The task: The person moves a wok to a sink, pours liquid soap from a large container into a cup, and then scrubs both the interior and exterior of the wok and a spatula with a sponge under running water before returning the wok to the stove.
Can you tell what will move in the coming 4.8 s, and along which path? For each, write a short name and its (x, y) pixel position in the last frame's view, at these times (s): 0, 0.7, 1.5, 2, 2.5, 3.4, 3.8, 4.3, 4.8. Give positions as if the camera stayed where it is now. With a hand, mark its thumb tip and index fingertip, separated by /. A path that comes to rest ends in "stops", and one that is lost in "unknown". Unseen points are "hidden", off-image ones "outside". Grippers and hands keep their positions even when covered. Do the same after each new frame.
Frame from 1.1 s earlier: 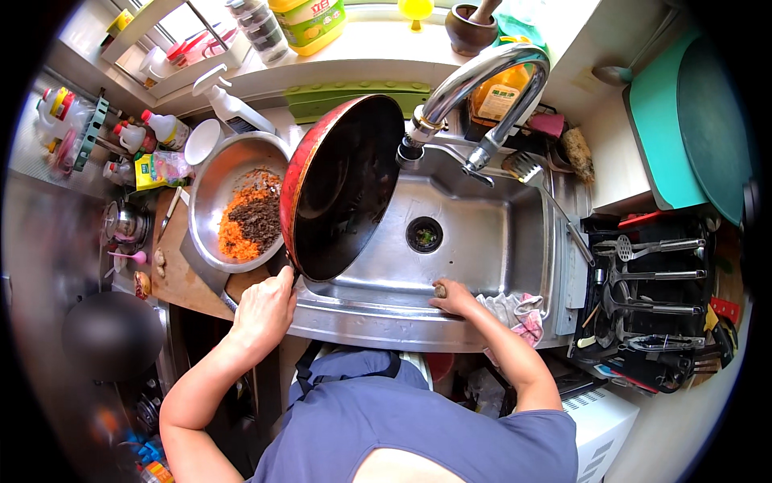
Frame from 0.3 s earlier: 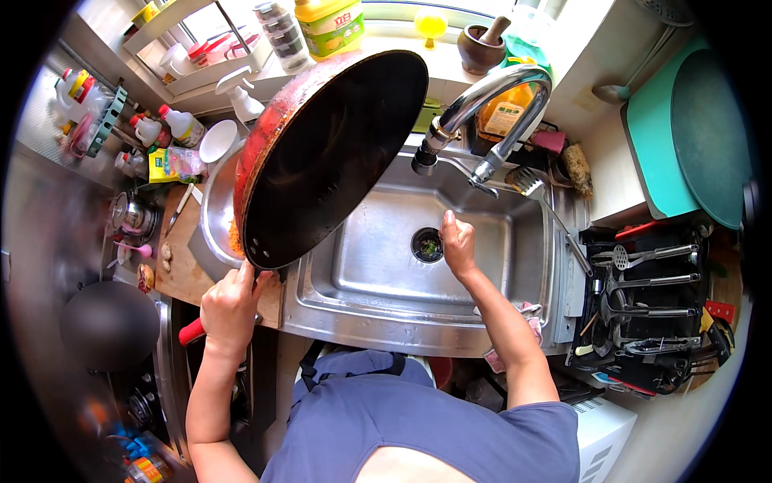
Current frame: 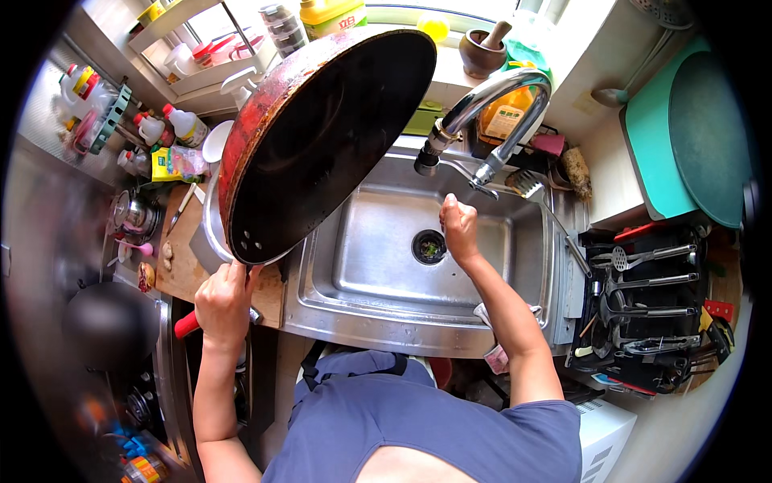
red wok with black interior and red handle: (326, 145) (326, 161) (339, 188) (320, 197) (348, 263) (241, 281) (170, 392) (136, 448) (118, 428)
small beige scrubbing sponge: (451, 215) (477, 238) (550, 133) (550, 133) (550, 133) (550, 133) hidden hidden hidden
left hand: (253, 265)/(241, 263) (282, 274)/(267, 259) (287, 292)/(273, 268) (274, 311)/(260, 300) (289, 352)/(283, 349) (275, 379)/(277, 391) (220, 444)/(230, 458) (167, 468)/(181, 475) (138, 438)/(148, 444)
right hand: (451, 195)/(444, 222) (483, 225)/(478, 233) (476, 235)/(478, 229) (360, 215)/(359, 202) (353, 224)/(353, 202) (388, 285)/(384, 267) (295, 322)/(290, 305) (202, 412)/(197, 407) (144, 413)/(142, 411)

